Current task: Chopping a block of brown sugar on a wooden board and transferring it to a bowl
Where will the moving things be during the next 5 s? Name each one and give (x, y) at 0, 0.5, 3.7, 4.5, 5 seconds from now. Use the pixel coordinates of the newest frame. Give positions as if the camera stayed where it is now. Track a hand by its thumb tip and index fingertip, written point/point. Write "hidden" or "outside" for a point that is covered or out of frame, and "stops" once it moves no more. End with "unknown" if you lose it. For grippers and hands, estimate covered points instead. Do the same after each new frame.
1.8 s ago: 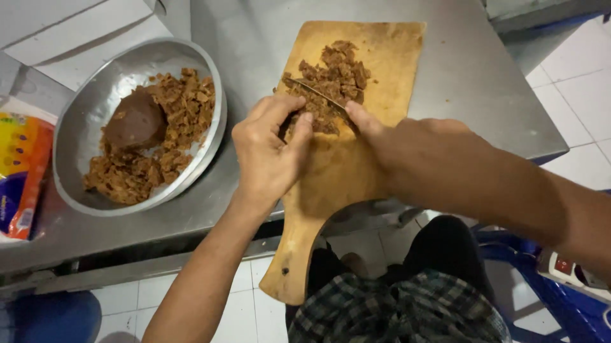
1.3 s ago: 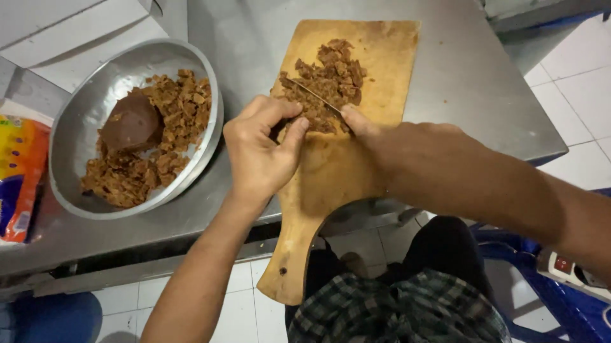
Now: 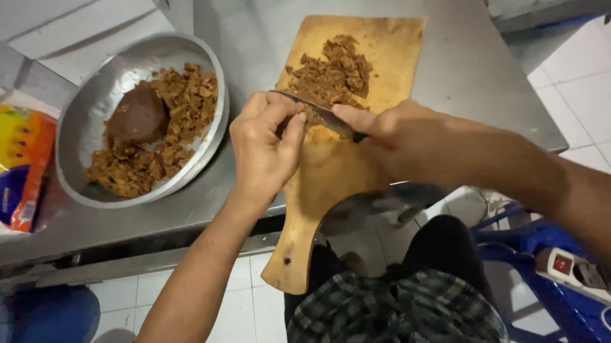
wooden cutting board: (342, 138) (335, 129) (98, 224) (366, 94) (343, 109)
black-handled knife: (334, 122) (356, 90) (183, 17) (210, 83) (246, 113)
left hand: (300, 114)/(304, 110) (338, 195)/(297, 174) outside (308, 206)/(299, 184) (219, 165)/(205, 162)
right hand: (380, 156)/(329, 122) (396, 127)/(369, 91) (250, 45)/(206, 5) (260, 105)/(224, 69) (276, 126)/(255, 116)

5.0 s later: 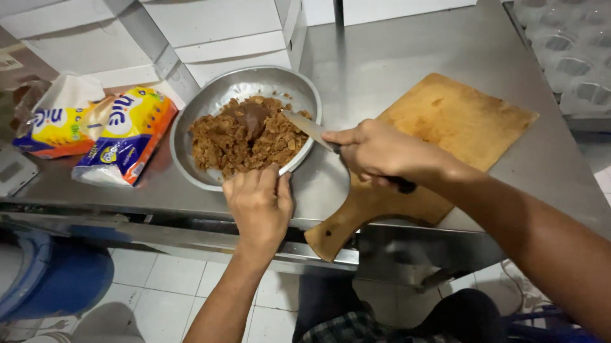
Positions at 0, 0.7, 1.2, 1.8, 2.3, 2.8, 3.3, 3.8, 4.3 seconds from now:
black-handled knife: (325, 139) (432, 137) (472, 114) (501, 111) (494, 111) stops
left hand: (286, 175)/(277, 169) (321, 181)/(326, 164) (341, 135)/(342, 133) (343, 164)/(355, 155) (329, 147)/(339, 149) (334, 153)/(333, 153) (296, 112)/(309, 97) (428, 148)/(419, 147) (417, 160)/(420, 139)
right hand: (347, 155)/(329, 143) (455, 160)/(431, 122) (486, 143)/(468, 127) (497, 137)/(500, 148) (494, 142)/(496, 156) (494, 143)/(500, 158) stops

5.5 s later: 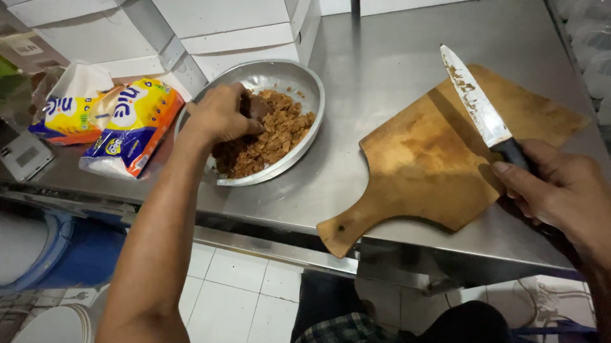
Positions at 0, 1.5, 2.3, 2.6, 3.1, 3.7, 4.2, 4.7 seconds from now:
black-handled knife: (492, 129) (516, 89) (544, 80) (544, 77) (555, 76) (557, 78) (559, 79) (544, 85)
brown sugar block: (252, 107) (358, 83) (463, 135) stops
left hand: (263, 129)/(248, 107) (362, 79)/(344, 66) (244, 149)/(241, 125) (240, 151)/(245, 127) (241, 113)/(237, 91) (244, 109)/(227, 100) (255, 96)/(239, 85) (254, 96)/(251, 80)
right hand: (496, 165)/(488, 156) (515, 119)/(525, 120) (538, 111)/(530, 117) (537, 105)/(532, 111) (544, 109)/(534, 106) (547, 110)/(549, 128) (547, 109)/(533, 102) (541, 108)/(558, 112)

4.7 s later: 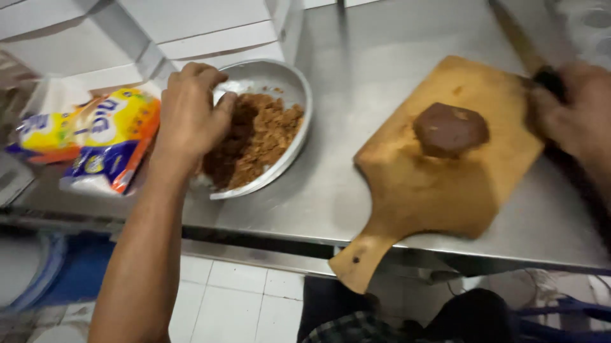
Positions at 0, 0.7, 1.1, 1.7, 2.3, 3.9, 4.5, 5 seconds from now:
black-handled knife: (535, 65) (512, 118) (494, 139) (487, 140) (480, 133) (484, 146) (470, 137) (475, 154)
brown sugar block: (451, 130) (435, 122) (430, 119) (438, 129) (442, 133) hidden (434, 134) (433, 143)
left hand: (236, 97)/(232, 80) (451, 149)/(437, 117) (464, 114)/(449, 112) (458, 103)/(434, 103) (457, 102)/(435, 98) (469, 106)/(452, 97) (468, 53)/(448, 24) (438, 81)/(432, 60)
right hand: (533, 89)/(551, 93) (532, 156)/(513, 136) (519, 186)/(507, 134) (524, 180)/(485, 130) (510, 182)/(486, 120) (496, 170)/(485, 120) (498, 193)/(495, 146) (493, 196)/(528, 205)

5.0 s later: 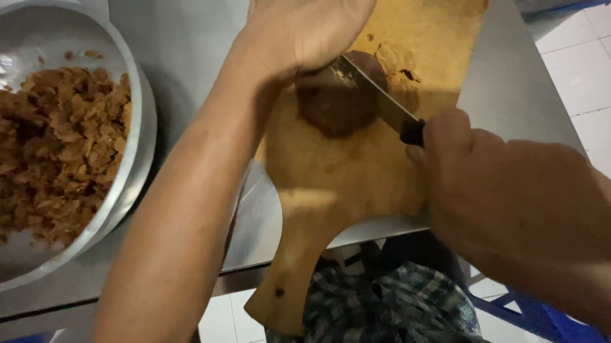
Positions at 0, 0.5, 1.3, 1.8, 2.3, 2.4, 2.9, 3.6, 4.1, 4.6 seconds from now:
black-handled knife: (391, 107) (392, 113) (384, 121) (374, 128) (370, 122) (364, 117) (404, 87) (449, 70) (428, 105) (397, 103)
brown sugar block: (341, 94) (343, 95) (341, 99) (350, 110) (358, 103) (355, 114) (355, 114) (361, 99) (367, 122) (365, 100)
cut half of brown sugar block: hidden hidden hidden hidden (325, 128) (264, 117) (144, 148) (10, 182) stops
left hand: (325, 8)/outside (278, 78)/(276, 55) (335, 38)/(341, 9) (393, 52)/(325, 30) (348, 131)/(307, 84) (301, 116)/(241, 65) (60, 117)/outside (340, 71)/(341, 64) (369, 104)/(352, 89) (368, 76)/(345, 94)
right hand: (420, 159)/(459, 161) (425, 165)/(463, 165) (422, 168)/(447, 168) (415, 185)/(416, 165) (394, 145)/(406, 160) (395, 151)/(412, 158) (434, 133)/(446, 141) (468, 127)/(475, 137) (472, 153)/(434, 114) (465, 187)/(411, 96)

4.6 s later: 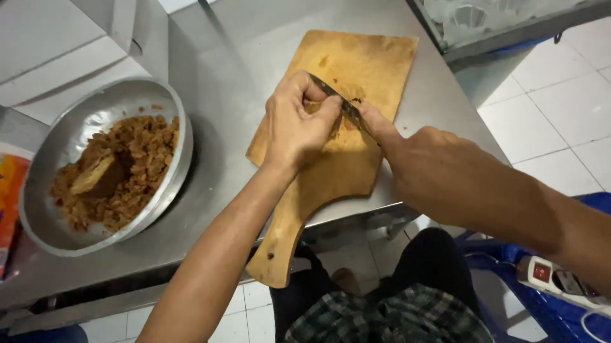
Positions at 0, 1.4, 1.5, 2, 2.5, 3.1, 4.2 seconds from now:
black-handled knife: (351, 112) (362, 111) (360, 114) (363, 121) (373, 106) (369, 126) (348, 121)
brown sugar block: (320, 107) (329, 126) (329, 126) (316, 128) hidden hidden (320, 119)
left hand: (334, 99)/(318, 111) (331, 90)/(316, 80) (332, 92)/(311, 110) (338, 102)/(319, 105) (345, 104)/(344, 106) (336, 112)/(320, 110) (333, 119)/(322, 109)
right hand: (406, 167)/(364, 109) (394, 140)/(365, 95) (399, 146)/(366, 104) (383, 140)/(355, 100) (406, 141)/(379, 103) (392, 181)/(370, 118) (382, 158)/(345, 106)

